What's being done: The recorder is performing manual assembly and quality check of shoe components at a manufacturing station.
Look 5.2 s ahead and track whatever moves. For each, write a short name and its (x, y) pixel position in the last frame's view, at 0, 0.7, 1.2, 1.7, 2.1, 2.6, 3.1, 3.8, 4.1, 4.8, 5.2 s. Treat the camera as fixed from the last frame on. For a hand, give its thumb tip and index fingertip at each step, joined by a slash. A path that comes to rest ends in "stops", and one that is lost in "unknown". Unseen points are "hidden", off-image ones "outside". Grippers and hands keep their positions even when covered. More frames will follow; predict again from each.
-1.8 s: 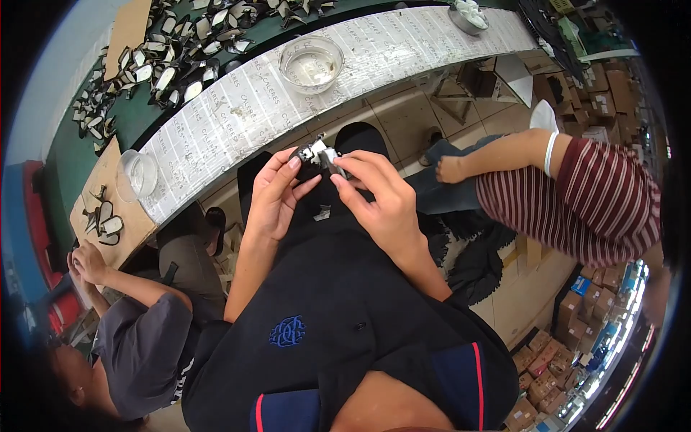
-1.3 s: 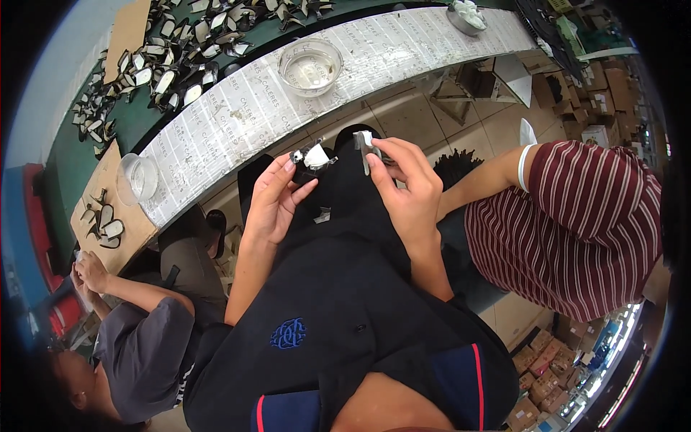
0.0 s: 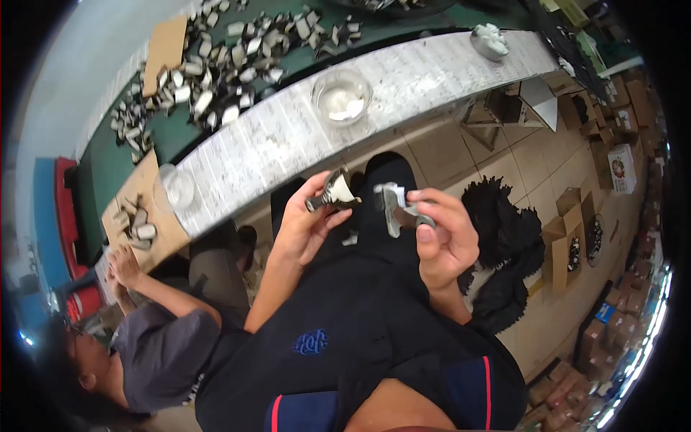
metal clip tool with white cotton pad: (396, 206) (428, 194) (384, 179) (359, 109) (344, 93) (344, 94) (377, 87) (379, 93) (377, 100) (386, 106) (386, 113)
right hand: (417, 220)/(423, 198) (416, 193)/(414, 183) (400, 180)/(397, 170) (368, 108)/(366, 99) (351, 91)/(350, 85) (351, 91)/(349, 86) (388, 76)/(384, 75) (392, 89)/(391, 83) (392, 107)/(389, 97) (395, 112)/(395, 104) (396, 120)/(395, 111)

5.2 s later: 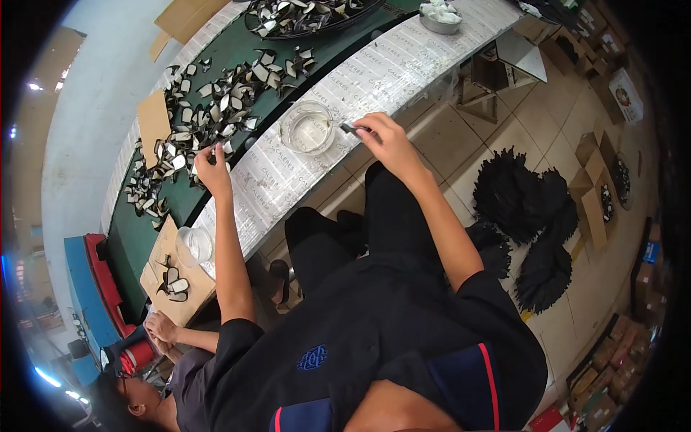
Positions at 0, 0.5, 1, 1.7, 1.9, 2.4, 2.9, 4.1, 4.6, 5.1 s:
metal clip tool with white cotton pad: (350, 130) (376, 179) (324, 211) (326, 177) (330, 130) (341, 120) (350, 134) (324, 216) (329, 219) (323, 213)
black and cream shoe heel piece: (213, 157) (252, 186) (309, 219) (320, 219) (317, 221) (317, 221) (313, 216) hidden (319, 212) (321, 214)
left hand: (220, 146)/(213, 148) (255, 192)/(245, 190) (307, 232)/(298, 214) (309, 226)/(315, 215) (306, 228)/(313, 217) (306, 227)/(312, 215) (302, 227)/(308, 211) unknown
right hand: (361, 133)/(358, 125) (393, 171)/(385, 167) (340, 221)/(331, 208) (340, 187)/(334, 177) (339, 130)/(336, 120) (349, 119)/(346, 110) (364, 141)/(364, 130) (335, 231)/(325, 221) (345, 221)/(339, 206) (334, 224)/(325, 213)

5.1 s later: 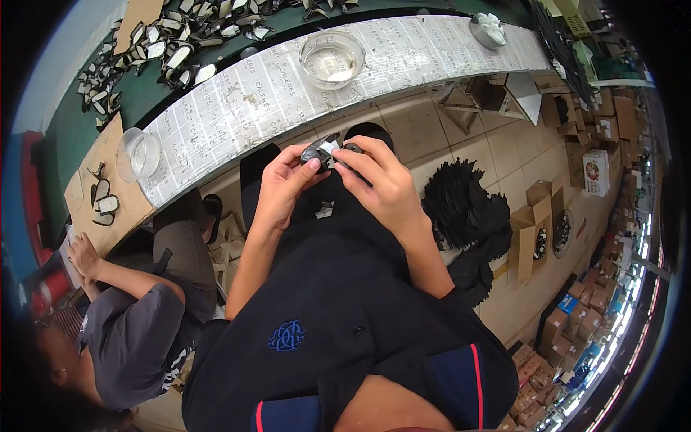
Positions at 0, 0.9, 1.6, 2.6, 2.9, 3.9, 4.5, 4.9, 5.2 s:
metal clip tool with white cotton pad: (338, 151) (347, 150) (356, 143) (352, 142) (343, 148) (350, 138) (369, 131) (383, 152) (355, 166)
black and cream shoe heel piece: (320, 152) (322, 146) (323, 146) (324, 145) (321, 146) (330, 152) (332, 153) (275, 177) (280, 162)
left hand: (316, 160)/(319, 148) (303, 154)/(315, 148) (301, 151)/(312, 147) (298, 150)/(312, 146) (298, 149)/(312, 145) (318, 158)/(321, 151) (320, 159)/(322, 152) (269, 177)/(302, 147) (268, 160)/(286, 132)
right hand: (345, 168)/(343, 152) (356, 162)/(361, 143) (361, 160)/(367, 143) (361, 157)/(364, 141) (351, 163)/(354, 147) (357, 152)/(359, 134) (375, 146)/(377, 129) (398, 149)/(395, 142) (371, 161)/(365, 158)

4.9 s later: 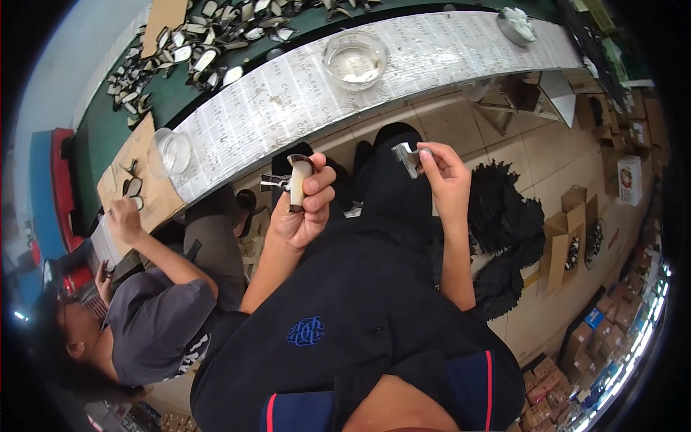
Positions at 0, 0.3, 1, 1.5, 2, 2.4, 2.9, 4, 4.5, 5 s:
metal clip tool with white cotton pad: (408, 157) (383, 168) (439, 177) (389, 168) (418, 224) (378, 172) (377, 170) (366, 160) (377, 180) (420, 175)
black and cream shoe heel piece: (294, 183) (298, 168) (378, 137) (368, 146) (335, 152) (320, 156) (339, 163) (354, 149) (349, 147) (302, 187)
left hand: (288, 182)/(321, 153) (286, 167)/(304, 138) (360, 144)/(361, 112) (351, 153)/(353, 122) (331, 159)/(338, 123) (322, 180)/(325, 127) (333, 177)/(346, 123) (339, 159)/(343, 133) (334, 159)/(338, 134) (301, 204)/(308, 147)
right hand: (424, 154)/(421, 146) (400, 164)/(394, 160) (444, 208)/(460, 196) (397, 199)/(400, 182) (444, 225)/(438, 207) (394, 169)/(387, 163) (392, 166)/(385, 162) (371, 184)/(375, 167) (400, 192)/(401, 174) (445, 175)/(436, 162)

